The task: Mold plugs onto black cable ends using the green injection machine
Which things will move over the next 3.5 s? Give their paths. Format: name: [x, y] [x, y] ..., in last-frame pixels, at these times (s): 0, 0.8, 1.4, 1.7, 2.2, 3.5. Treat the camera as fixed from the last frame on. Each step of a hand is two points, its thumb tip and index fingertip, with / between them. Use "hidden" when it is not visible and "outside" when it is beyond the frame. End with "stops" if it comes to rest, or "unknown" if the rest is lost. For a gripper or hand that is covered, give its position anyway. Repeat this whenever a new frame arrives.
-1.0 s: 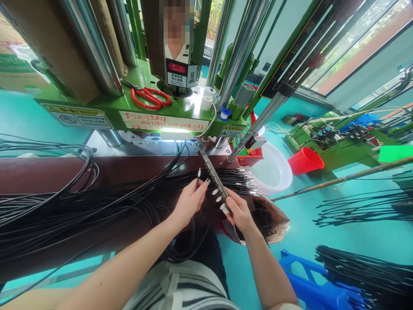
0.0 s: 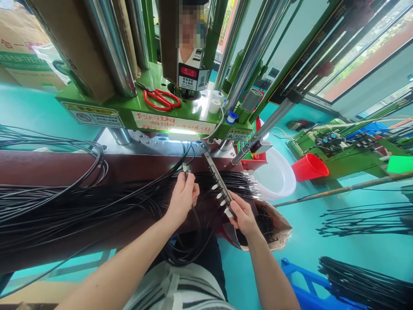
left hand: [196, 174]/[197, 182] [202, 172]/[202, 180] [202, 179]/[199, 196] [201, 179]/[196, 196] [200, 179]/[193, 195] [167, 165]/[165, 163]

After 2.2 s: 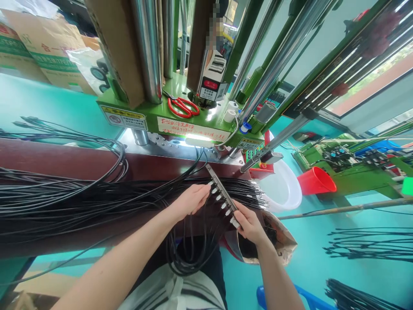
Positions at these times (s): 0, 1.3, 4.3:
metal plug holder bar: [223, 191] hidden [200, 171]
bunch of black cables: [200, 247] hidden [202, 191]
left hand: [212, 184]/[204, 200] [180, 168]/[178, 166] [175, 168]/[175, 171]

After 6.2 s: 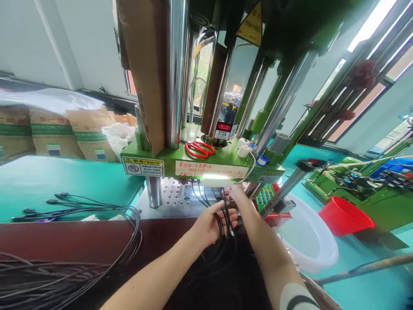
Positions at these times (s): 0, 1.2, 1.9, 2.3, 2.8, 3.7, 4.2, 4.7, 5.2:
metal plug holder bar: [212, 230] [212, 230] [212, 230] [212, 230] [210, 231] [214, 186] hidden hidden hidden
metal plug holder bar: hidden [210, 214] [216, 207] [214, 210] [211, 211] hidden hidden hidden hidden
bunch of black cables: [218, 264] [218, 264] [218, 264] [218, 264] [227, 277] [222, 217] [211, 207] [209, 214] [209, 214]
bunch of black cables: [223, 224] [216, 291] [34, 189] [108, 202] stops
left hand: [224, 203]/[229, 206] [220, 308]/outside [25, 179]/[47, 171] [92, 185]/[95, 202] outside [227, 215]/[228, 213] [213, 194]/[217, 195] [201, 188]/[200, 189] [191, 189]/[192, 186]

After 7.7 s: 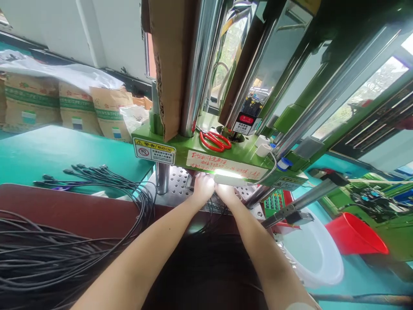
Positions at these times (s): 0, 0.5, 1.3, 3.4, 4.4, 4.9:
right hand: [216, 179]/[213, 179] [216, 185]/[216, 182] [221, 186]/[222, 186] outside/[267, 301] stops

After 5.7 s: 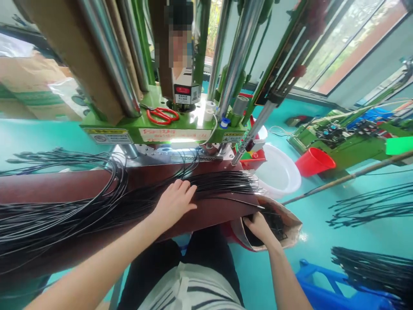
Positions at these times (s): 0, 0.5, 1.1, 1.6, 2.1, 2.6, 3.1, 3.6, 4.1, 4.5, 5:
metal plug holder bar: hidden hidden hidden hidden hidden hidden hidden hidden [206, 162] [220, 174] [222, 179]
bunch of black cables: hidden [200, 181] [203, 185] [187, 173] [224, 221] [208, 228] [214, 229] [208, 227] [192, 219] [199, 225] [205, 228]
left hand: [194, 202]/[194, 189] [195, 187]/[196, 190] [199, 193]/[198, 190] [190, 181]/[186, 178] [191, 238]/[189, 244] [219, 217]/[220, 225] [226, 203]/[226, 211] [213, 191]/[212, 199] [198, 185]/[195, 190] [215, 194]/[209, 197] [227, 198]/[222, 201]
right hand: [246, 217]/[244, 208] [249, 236]/[240, 215] [246, 168]/[243, 158] [230, 212]/[219, 209] [241, 186]/[226, 190] [216, 192]/[203, 180] [211, 202]/[195, 184] [195, 196]/[181, 185] [218, 167]/[213, 164] [229, 192]/[224, 189] [232, 190]/[223, 187]

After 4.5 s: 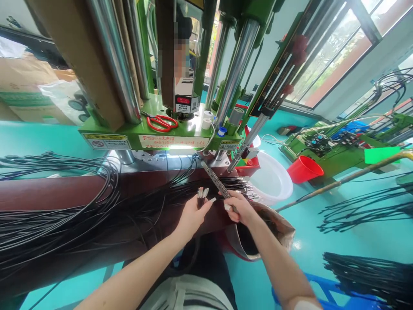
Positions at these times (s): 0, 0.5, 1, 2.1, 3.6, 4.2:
metal plug holder bar: [216, 181] [220, 185] [220, 187] [213, 187] stops
bunch of black cables: [196, 232] [201, 235] [201, 238] [196, 245] [193, 248] [189, 260]
left hand: [212, 200]/[206, 204] [223, 205]/[219, 208] [222, 205]/[218, 209] [216, 199]/[210, 205] [208, 194]/[203, 204] [194, 186]/[197, 190]

